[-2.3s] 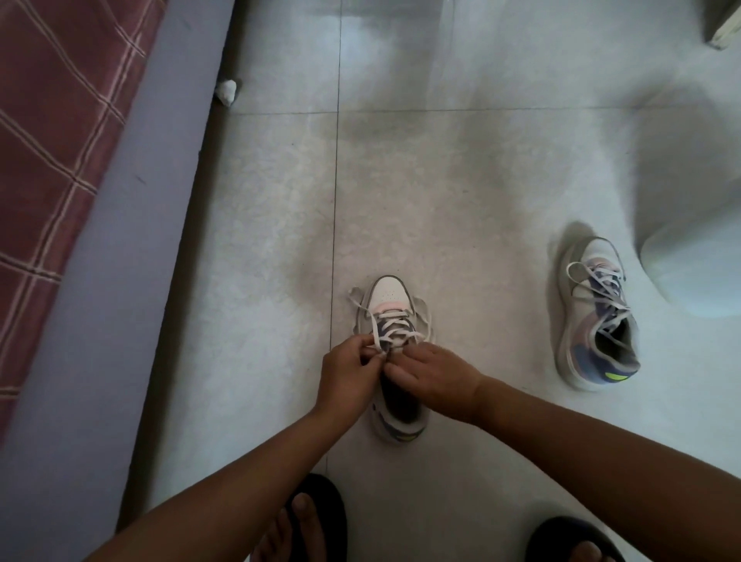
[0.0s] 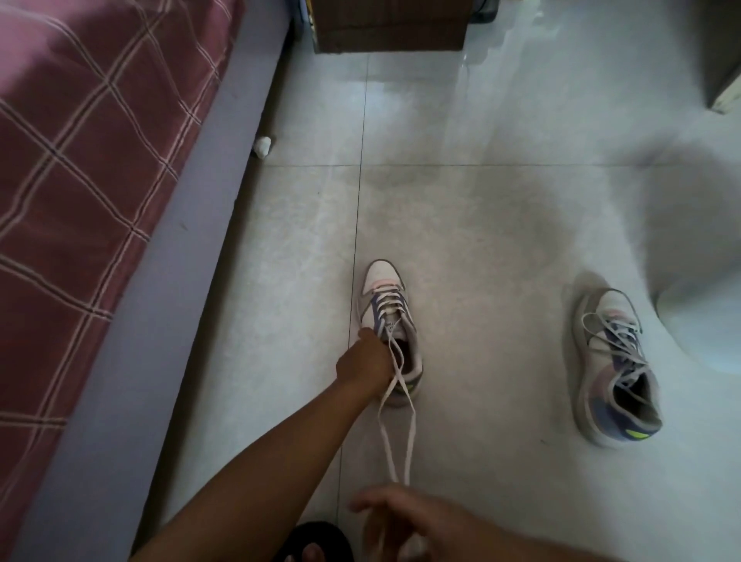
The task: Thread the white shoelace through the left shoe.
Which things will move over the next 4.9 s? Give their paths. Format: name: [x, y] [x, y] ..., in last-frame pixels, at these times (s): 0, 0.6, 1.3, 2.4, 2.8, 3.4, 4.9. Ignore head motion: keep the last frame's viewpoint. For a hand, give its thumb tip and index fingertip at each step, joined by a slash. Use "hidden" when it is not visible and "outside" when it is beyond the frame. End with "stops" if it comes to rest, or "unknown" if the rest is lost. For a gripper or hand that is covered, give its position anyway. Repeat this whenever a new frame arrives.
white and blue sneaker: [390, 330] [401, 295] [406, 306] [409, 304] [408, 302] [413, 340] [411, 362]
white shoelace: [397, 371] [408, 331] [411, 336] [414, 332] [414, 333] [413, 358] [411, 360]
left hand: [377, 342]/[369, 339] [386, 366]/[368, 320] [392, 331]/[368, 294] [389, 328]/[371, 294] [392, 330]/[371, 293] [389, 359]/[383, 328] [395, 367]/[390, 355]
right hand: [371, 552]/[346, 533] [421, 301]/[426, 294] [429, 301]/[429, 305] [436, 300]/[430, 297] [430, 299]/[429, 304] [434, 339]/[433, 341] [420, 366]/[426, 375]

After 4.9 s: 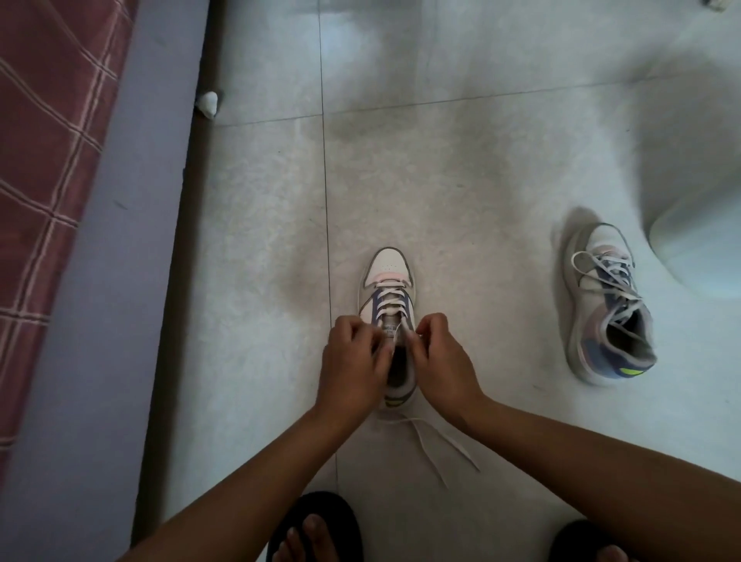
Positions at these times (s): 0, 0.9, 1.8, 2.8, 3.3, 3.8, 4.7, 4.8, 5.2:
white and blue sneaker: [393, 327] [399, 339] [407, 334] [410, 340] [410, 342] [410, 342] [408, 343] [409, 343] [403, 347]
white shoelace: [394, 324] [409, 358] [427, 350] [414, 343] [414, 331] [419, 333] [424, 321] [423, 320] [418, 325]
left hand: [378, 334]/[372, 321] [394, 372]/[372, 332] [407, 333]/[411, 367] [391, 354]/[396, 388] [317, 283]/[323, 305] [265, 269]/[256, 308] [414, 325]/[421, 309] [414, 320]/[417, 307] [414, 329]/[404, 320]
right hand: [404, 330]/[411, 338] [408, 336]/[403, 354] [439, 382]/[429, 395] [402, 381]/[401, 399] [510, 343]/[504, 346] [614, 357]/[641, 374] [418, 336]/[431, 342] [422, 332]/[432, 336] [427, 335]/[432, 350]

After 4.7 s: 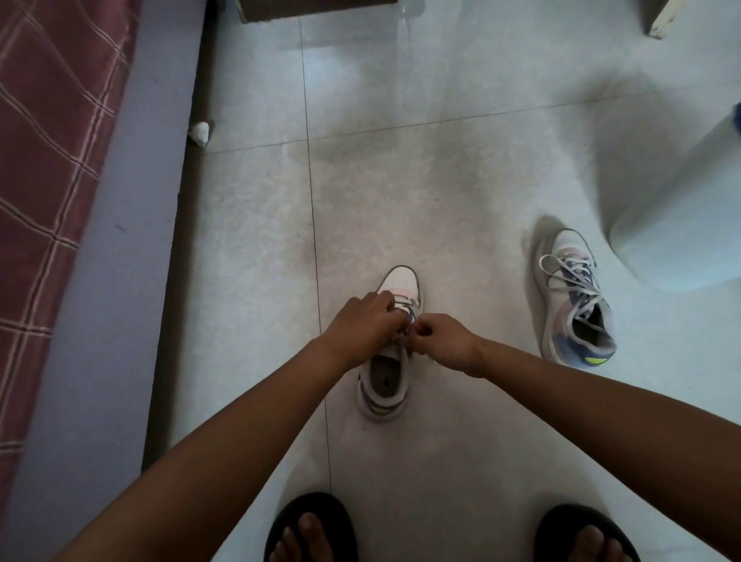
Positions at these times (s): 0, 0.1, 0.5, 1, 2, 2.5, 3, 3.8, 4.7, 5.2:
white shoelace: [405, 323] [405, 322] [401, 328] [396, 332] [387, 341] [393, 333] [393, 322] [388, 326] stops
left hand: [397, 328]/[403, 313] [396, 323]/[399, 311] [396, 332]/[388, 324] [382, 327]/[378, 327] [371, 356]/[361, 354] [357, 326]/[360, 341] [323, 313]/[328, 331] [166, 234]/[186, 233] [370, 336]/[369, 330] [374, 334]/[371, 328]
right hand: [401, 338]/[412, 342] [405, 334]/[413, 337] [409, 336]/[414, 350] [411, 352]/[408, 361] [388, 349]/[402, 356] [398, 341]/[416, 352] [500, 274]/[498, 296] [633, 173]/[594, 168] [413, 337]/[421, 340] [413, 345]/[424, 350]

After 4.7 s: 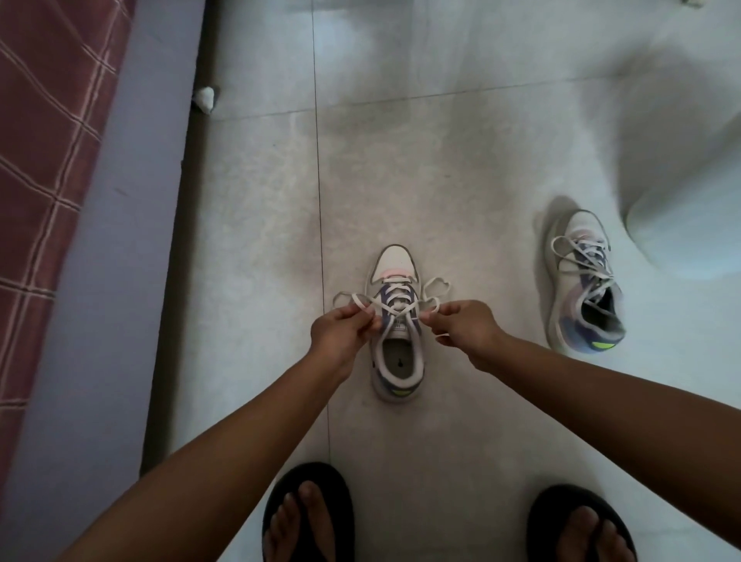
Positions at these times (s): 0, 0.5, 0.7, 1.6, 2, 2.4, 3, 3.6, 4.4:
left hand: [374, 312]/[373, 306] [378, 310]/[375, 305] [380, 313]/[378, 313] [385, 318]/[384, 316] [388, 333]/[384, 325] [381, 323]/[387, 334] [383, 324]/[392, 318] stops
right hand: [417, 315]/[425, 318] [417, 323]/[428, 328] [413, 317]/[422, 326] [406, 329]/[411, 323] [409, 331]/[403, 318] [408, 344]/[407, 338] [394, 355]/[399, 345] [389, 326]/[393, 319] [386, 329]/[390, 325]

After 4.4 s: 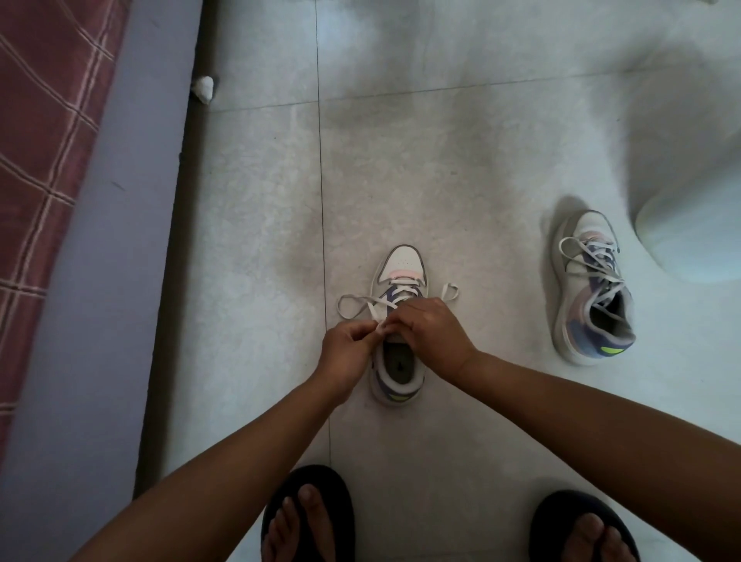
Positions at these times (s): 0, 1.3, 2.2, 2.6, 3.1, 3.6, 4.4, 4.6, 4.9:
white and blue sneaker: [398, 326] [386, 302] [387, 300] [388, 302] [391, 311] [393, 317] stops
white shoelace: [390, 304] [401, 329] [397, 320] [393, 304] [396, 312] [398, 318] [396, 319] [397, 319] [402, 320]
left hand: [388, 326]/[395, 320] [436, 422]/[436, 404] [403, 324]/[371, 308] [392, 294]/[384, 299] [384, 299]/[383, 301] [394, 309]/[392, 314] [377, 317]/[378, 318] [383, 313]/[385, 310] [390, 308]/[387, 308]
right hand: [390, 330]/[394, 326] [398, 318]/[384, 344] [424, 338]/[425, 350] [388, 294]/[402, 297] [404, 292]/[407, 294] [399, 311]/[404, 308] [405, 309]/[411, 307] [406, 318]/[413, 315] [408, 321]/[422, 320]

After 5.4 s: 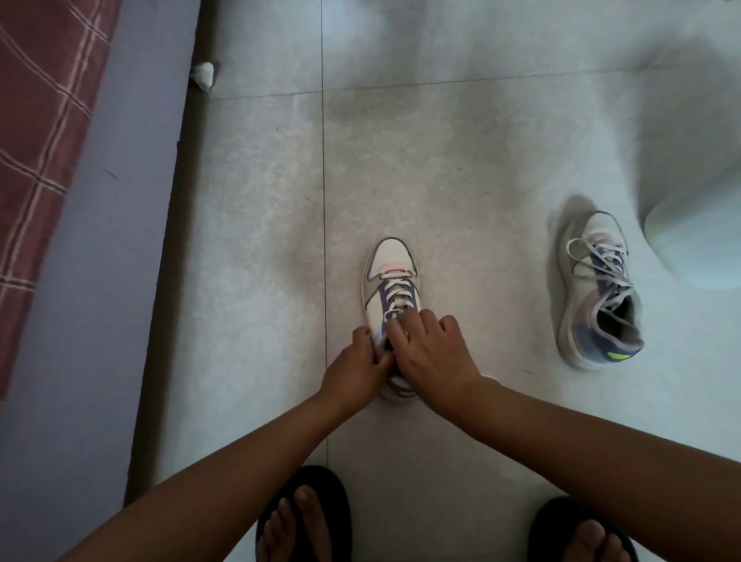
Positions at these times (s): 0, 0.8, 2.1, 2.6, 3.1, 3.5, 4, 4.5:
white shoelace: [398, 299] [400, 310] [411, 321] [411, 321] [400, 331] [400, 340] [402, 324] [399, 339]
left hand: [396, 346]/[374, 327] [391, 341]/[373, 323] [404, 324]/[402, 308] [403, 324]/[400, 303] [386, 351]/[377, 337] [386, 345]/[375, 336] [388, 296]/[383, 290] [398, 282]/[396, 278]
right hand: [406, 364]/[408, 341] [413, 331]/[421, 321] [423, 316]/[421, 311] [422, 316]/[427, 319] [403, 363]/[414, 378] [387, 384]/[407, 405] [413, 291]/[415, 291] [411, 286]/[410, 278]

